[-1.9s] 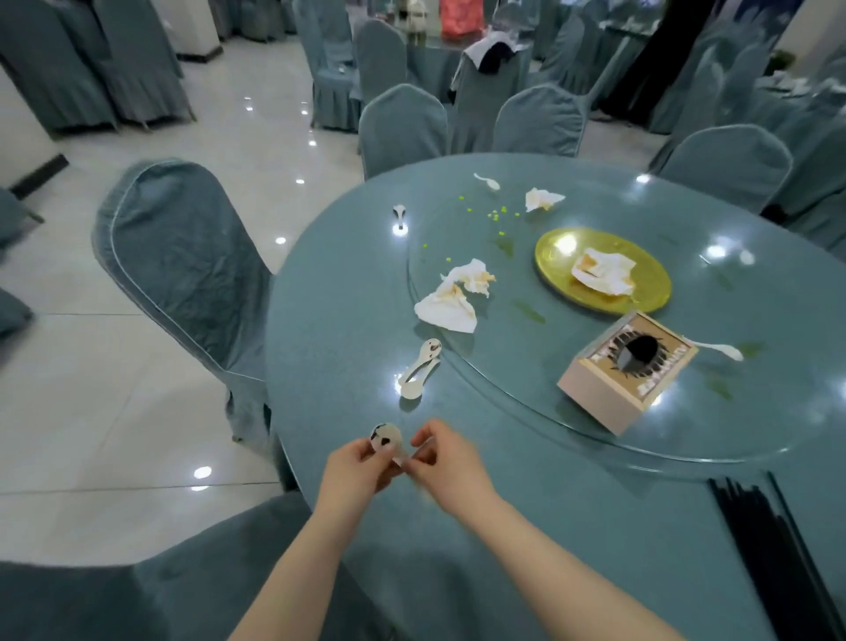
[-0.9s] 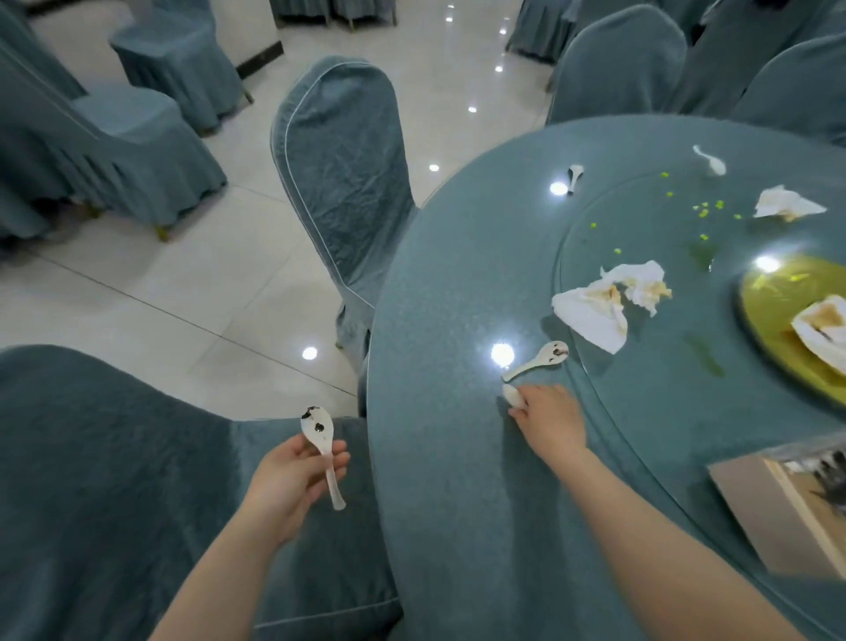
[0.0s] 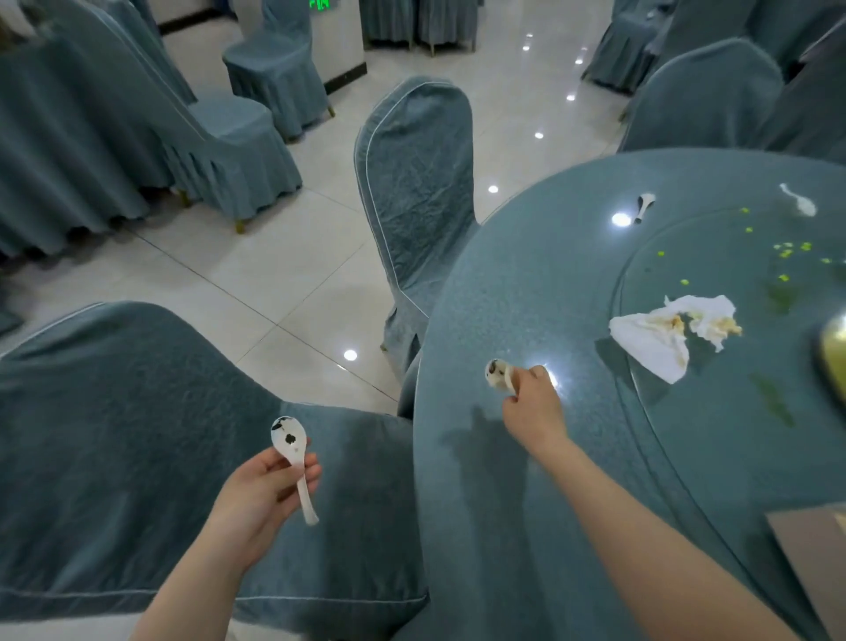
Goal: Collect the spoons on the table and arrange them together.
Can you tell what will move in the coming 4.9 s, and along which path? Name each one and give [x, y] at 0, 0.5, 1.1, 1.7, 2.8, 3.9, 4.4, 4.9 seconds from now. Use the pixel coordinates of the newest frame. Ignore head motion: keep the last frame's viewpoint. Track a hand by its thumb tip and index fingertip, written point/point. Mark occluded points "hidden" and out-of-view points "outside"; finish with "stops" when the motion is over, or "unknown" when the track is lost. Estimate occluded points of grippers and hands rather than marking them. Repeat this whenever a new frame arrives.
white spoon with dark flecks: [295, 457] [201, 418] [162, 356] [364, 412] hidden hidden hidden hidden
white soup spoon: [489, 406] [413, 403] [407, 432] [393, 493] outside outside [809, 318] [286, 305]
white spoon with dark flecks: [498, 375] [405, 378] [430, 351] hidden hidden hidden hidden hidden
white spoon with green stains: outside outside outside outside outside outside outside [321, 356]
left hand: [301, 472]/[310, 449] [209, 420]/[221, 407] [171, 366]/[183, 348] [364, 422]/[379, 422] outside outside [794, 316]/[832, 336] [306, 299]/[328, 301]
right hand: [517, 400]/[509, 390] [386, 390]/[401, 411] [394, 445]/[392, 400] [407, 450]/[412, 508] outside outside outside [329, 350]/[307, 331]

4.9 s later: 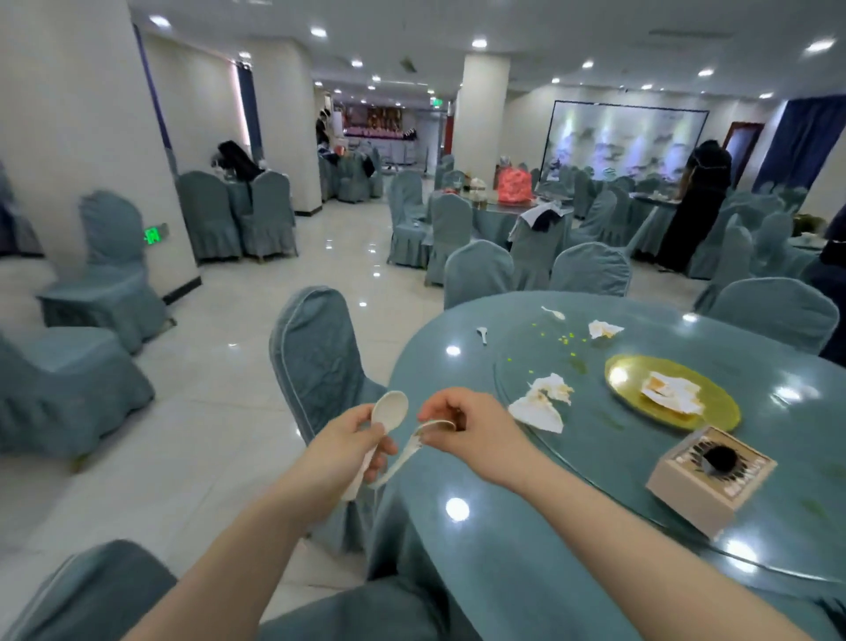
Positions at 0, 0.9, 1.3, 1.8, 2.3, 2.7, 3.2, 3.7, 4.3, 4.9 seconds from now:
white spoon with green stains: [415, 444] outside outside outside outside [115, 229] [242, 201] [339, 209] [422, 213] [482, 231]
left hand: [381, 426]/[396, 421] outside outside outside outside [117, 225]/[127, 224] [244, 200]/[250, 199] [340, 206]/[346, 207] [424, 213]/[428, 213] [484, 231]/[488, 230]
right hand: [420, 438]/[422, 422] outside outside [23, 353]/[13, 349] [87, 278]/[83, 276] [188, 243]/[187, 241] [296, 242]/[295, 239] [364, 263]/[366, 259] [432, 293]/[439, 295] [457, 323]/[475, 323]

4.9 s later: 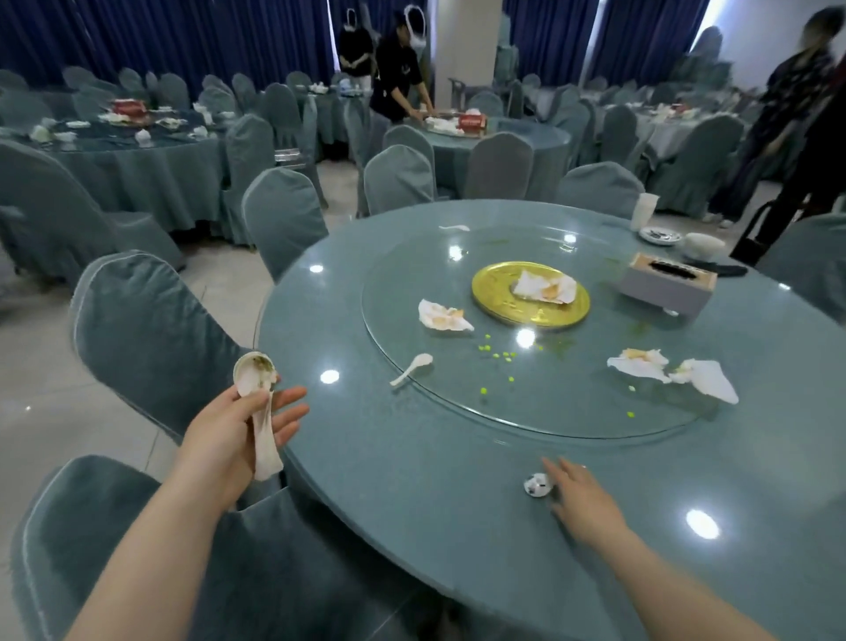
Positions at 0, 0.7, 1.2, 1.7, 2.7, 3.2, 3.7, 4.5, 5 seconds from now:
white spoon with green stains: [259, 402] [239, 365] [160, 383] outside hidden hidden hidden hidden hidden
white spoon with dark flecks: [542, 484] [431, 377] hidden hidden hidden hidden hidden hidden hidden
white soup spoon: [414, 367] [414, 369] [394, 362] [177, 413] outside hidden hidden hidden hidden
left hand: [263, 395]/[279, 381] [243, 359]/[255, 348] [161, 374]/[180, 363] outside outside outside [60, 170]/[72, 170] [226, 116]/[231, 114] [316, 111]/[319, 109]
right hand: [554, 503]/[545, 462] [425, 346]/[439, 351] [397, 370]/[399, 369] [144, 397]/[139, 409] outside outside [123, 179]/[127, 185] [270, 148]/[271, 149] [343, 147]/[345, 148]

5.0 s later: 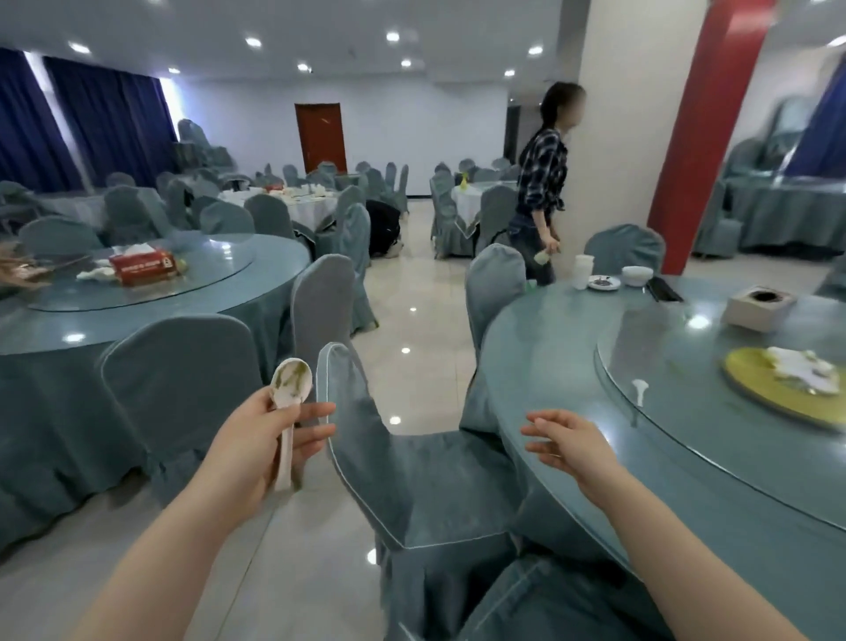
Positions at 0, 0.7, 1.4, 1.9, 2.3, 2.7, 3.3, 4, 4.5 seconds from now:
white soup spoon: [640, 390] [640, 390] [640, 390] [610, 387] [548, 356] [454, 352] [360, 313] [361, 275] [431, 261]
left hand: [298, 404]/[307, 388] [382, 294]/[392, 289] [484, 286]/[494, 285] [499, 303]/[508, 301] [477, 304]/[485, 303] [384, 302]/[392, 300] [305, 299]/[311, 299] [357, 267]/[361, 273] [425, 254]/[435, 254]
right hand: [534, 422]/[527, 419] [500, 372]/[498, 368] [600, 393]/[619, 382] [617, 395]/[609, 382] [545, 349]/[546, 353] [449, 342]/[449, 343] [360, 303]/[359, 303] [360, 269]/[365, 265] [426, 255]/[430, 253]

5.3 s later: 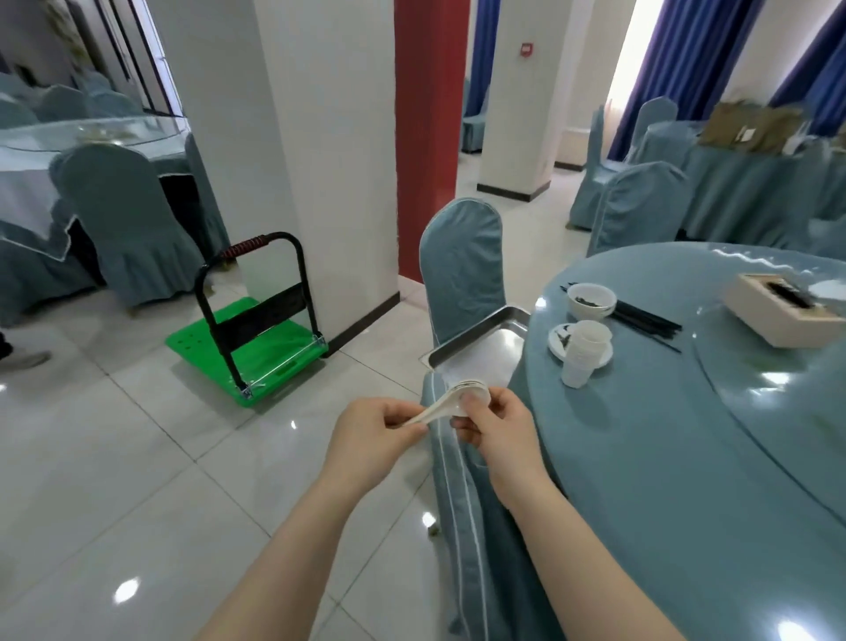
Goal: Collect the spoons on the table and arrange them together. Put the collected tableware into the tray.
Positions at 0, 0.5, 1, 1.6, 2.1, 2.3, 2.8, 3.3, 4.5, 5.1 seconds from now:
white soup spoon: [452, 402] [404, 292] [503, 294] [559, 319] hidden hidden hidden hidden hidden hidden
stainless steel tray: [482, 354] [482, 354] [482, 354] [482, 354] [482, 354] [482, 354] [482, 354] [496, 330] [483, 213] [543, 206]
left hand: [430, 426]/[437, 416] [386, 311]/[392, 299] [422, 258]/[430, 255] [469, 249]/[476, 250] [465, 261]/[472, 262] [456, 288]/[461, 291] [424, 342]/[426, 346] [444, 325]/[440, 323] [441, 197]/[437, 190] [499, 190]/[502, 171]
right hand: [465, 393]/[463, 396] [417, 302]/[414, 299] [516, 305]/[520, 298] [568, 327]/[563, 335] [498, 314]/[500, 309] [472, 343]/[476, 346] [461, 380]/[462, 380] [446, 372]/[460, 368] [468, 260]/[498, 267] [569, 258]/[567, 258]

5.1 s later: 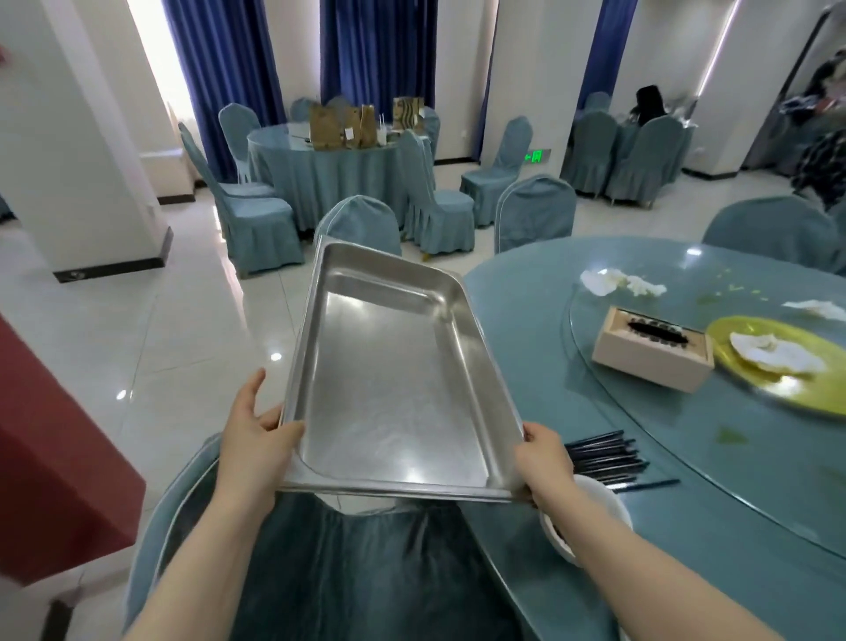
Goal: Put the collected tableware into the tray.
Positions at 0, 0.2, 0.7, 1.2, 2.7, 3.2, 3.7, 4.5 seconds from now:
stainless steel tray: [397, 381] [434, 350] [494, 345] [500, 333] [508, 328] stops
bundle of black chopsticks: [598, 461] [598, 461] [598, 461] [598, 461] [563, 460] [574, 447] [571, 375] [545, 326]
left hand: [300, 422]/[262, 367] [363, 388]/[324, 343] [427, 363]/[408, 332] [434, 336]/[428, 315] [454, 397]/[465, 376] [474, 390]/[485, 371] [495, 335]/[510, 334] [479, 359]/[477, 346]
right hand: [519, 451]/[511, 449] [556, 407]/[543, 403] [604, 383]/[586, 379] [580, 364]/[575, 360] [618, 477]/[607, 461] [615, 472]/[617, 454] [611, 412]/[607, 402] [545, 346]/[555, 320]

